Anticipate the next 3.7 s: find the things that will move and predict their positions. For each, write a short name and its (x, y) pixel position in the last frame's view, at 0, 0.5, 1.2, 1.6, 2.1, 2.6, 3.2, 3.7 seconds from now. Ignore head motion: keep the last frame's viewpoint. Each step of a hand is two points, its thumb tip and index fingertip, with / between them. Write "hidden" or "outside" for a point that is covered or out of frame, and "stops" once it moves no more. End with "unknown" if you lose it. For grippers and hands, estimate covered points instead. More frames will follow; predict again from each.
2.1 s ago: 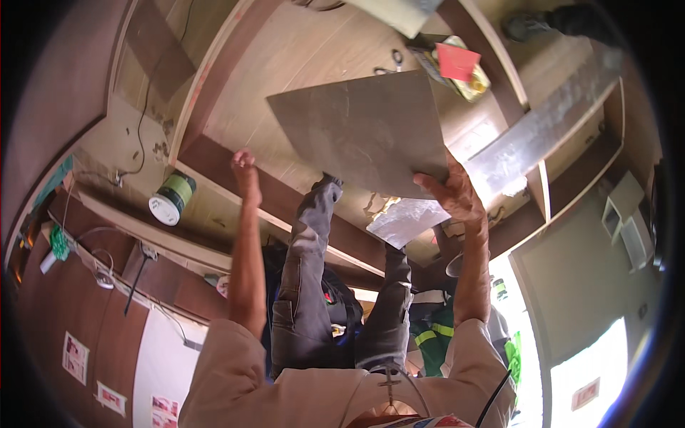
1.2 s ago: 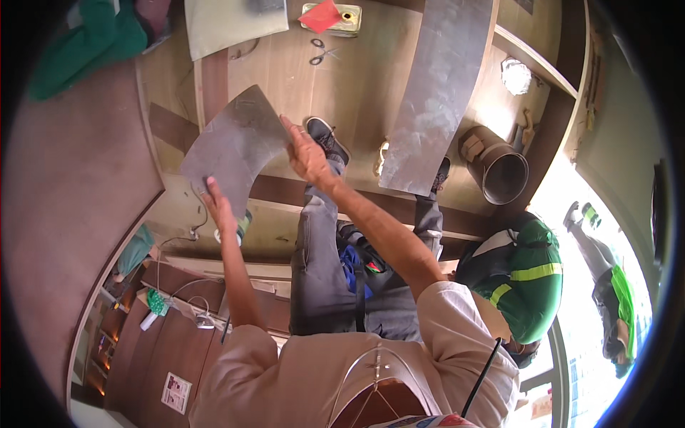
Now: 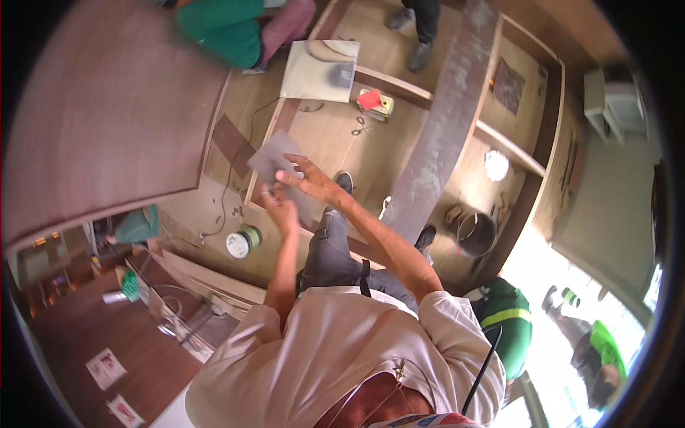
wide brown-grey laminate sheet: (280, 171) (302, 160) (360, 171) (361, 208) (367, 234) (426, 304) (478, 289) (484, 256)
left hand: (280, 184)/(272, 181) (294, 181)/(291, 177) (314, 153)/(293, 139) (337, 172)/(331, 154) (317, 179)/(359, 175) (447, 246)/(448, 218) (498, 249)/(508, 240) (490, 235)/(508, 233)
right hand: (279, 181)/(288, 159) (287, 138)/(292, 126) (368, 82)/(382, 67) (365, 160)/(373, 130) (381, 269)/(409, 190) (499, 311)/(501, 275) (499, 295)/(515, 283) (491, 265)/(505, 258)

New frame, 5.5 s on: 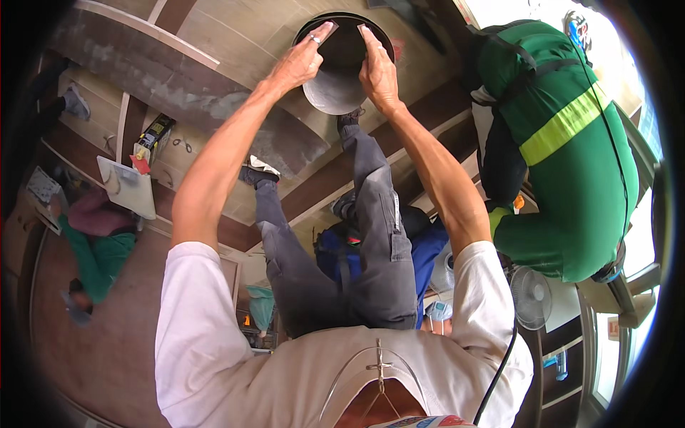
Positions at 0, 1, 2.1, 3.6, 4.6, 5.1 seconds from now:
wide brown-grey laminate sheet: (337, 86) (331, 66) hidden hidden hidden hidden
narrow brown laminate sheet: (200, 259) (200, 259) (200, 259) (203, 316) (149, 365) (370, 258)
left hand: (318, 54)/(331, 24) (346, 109)/(335, 83) (228, 222)/(228, 217) (227, 324)/(217, 330) (172, 393)/(171, 384) (273, 285)/(267, 281)
right hand: (371, 57)/(365, 29) (376, 78)/(381, 56) (198, 242)/(195, 245) (208, 324)/(212, 320) (220, 390)/(216, 366) (431, 240)/(438, 225)

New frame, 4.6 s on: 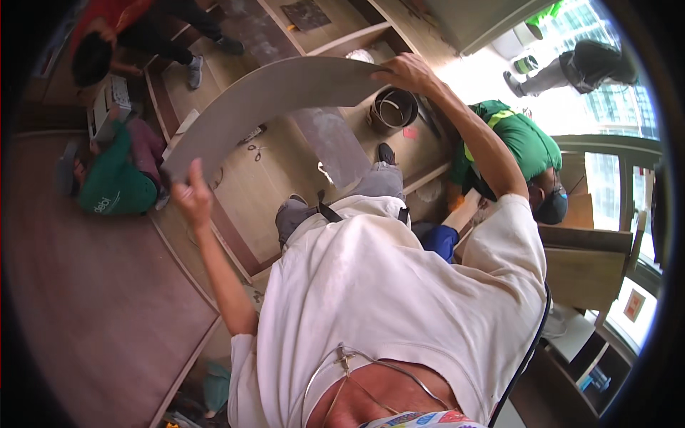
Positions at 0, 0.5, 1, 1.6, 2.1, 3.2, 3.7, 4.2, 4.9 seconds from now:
narrow brown laminate sheet: (273, 91) (417, 118) (428, 98) (425, 101) (415, 97) (406, 91) (406, 93) (402, 95) (401, 101)
left hand: (194, 163)/(199, 165) (374, 119)/(376, 110) (408, 112)/(399, 107) (394, 102)/(392, 97) (394, 102)/(390, 96) (390, 98)/(384, 96) (392, 93)/(386, 92) (387, 103)/(381, 100) (387, 111)/(383, 105)
right hand: (372, 78)/(379, 72) (440, 151)/(442, 152) (437, 130)/(442, 131) (431, 132)/(437, 131) (414, 120)/(419, 123) (407, 105)/(401, 107) (409, 112)/(404, 110) (411, 106)/(406, 102) (402, 121)/(403, 119)

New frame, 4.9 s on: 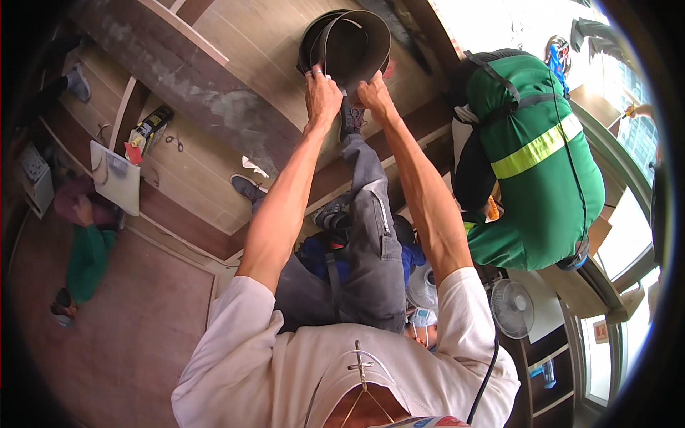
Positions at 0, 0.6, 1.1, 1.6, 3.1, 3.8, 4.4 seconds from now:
narrow brown laminate sheet: (355, 45) (346, 54) (345, 59) (340, 59) hidden hidden hidden
roll of brown laminate sheets: (330, 45) (330, 45) (345, 52) (340, 52) (196, 166) (159, 306) (169, 302)
left hand: (326, 77)/(318, 63) (320, 79)/(308, 67) (320, 27)/(299, 16) (313, 28)/(304, 25) (259, 262)/(262, 256) (257, 304)/(259, 294) (260, 326)/(261, 316)
right hand: (359, 83)/(363, 72) (361, 83)/(370, 86) (378, 22)/(382, 12) (359, 29)/(375, 21) (282, 141)/(265, 124) (154, 295)/(150, 286) (157, 291)/(154, 285)

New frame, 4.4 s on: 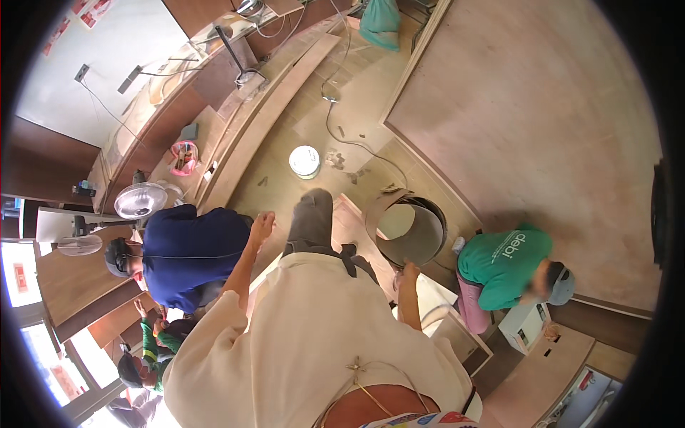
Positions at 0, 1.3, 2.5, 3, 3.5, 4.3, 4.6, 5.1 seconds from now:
roll of brown laminate sheets: (406, 228) (345, 74) (403, 48) (416, 80) (414, 118) (445, 51) hidden hidden
left hand: (274, 213)/(276, 215) outside outside (327, 6)/(326, 8) (334, 6)/(326, 10) (402, 14)/(409, 19) (398, 26)/(404, 33) (373, 73)/(377, 83)
right hand: (405, 259)/(411, 254) (344, 90)/(348, 90) (398, 53)/(404, 60) (404, 73)/(405, 82) (418, 114)/(423, 124) (409, 27)/(405, 28) (412, 20)/(420, 26) (352, 94)/(354, 104)

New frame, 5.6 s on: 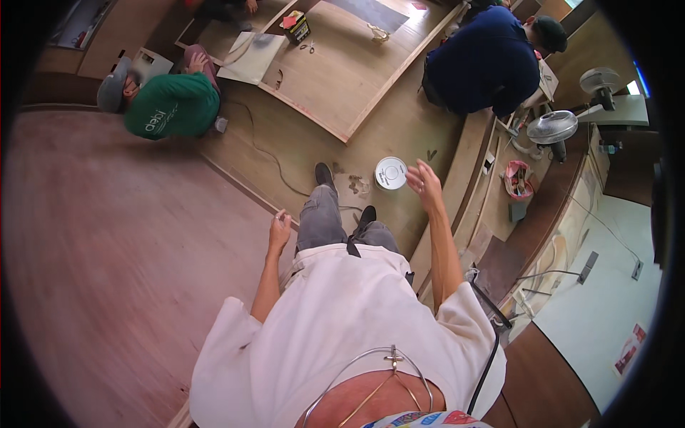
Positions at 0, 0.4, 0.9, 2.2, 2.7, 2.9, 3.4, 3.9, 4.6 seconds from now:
crumpled strip of masking tape: (378, 33) (378, 33) (378, 33) (378, 33) (379, 50) (381, 57) (364, 16) (372, 0) outside
left hand: (289, 215)/(285, 211) (295, 119)/(292, 113) (303, 82)/(301, 83) (344, 36)/(342, 36) (336, 33)/(335, 34) (336, 33)/(335, 33) (365, 29)/(363, 34) outside outside
right hand: (421, 166)/(417, 161) (415, 169)/(413, 167) (443, 85)/(441, 87) (386, 45)/(386, 51) (381, 60)/(381, 62) (385, 70)/(385, 74) (360, 33)/(360, 36) (377, 19)/(373, 22) outside

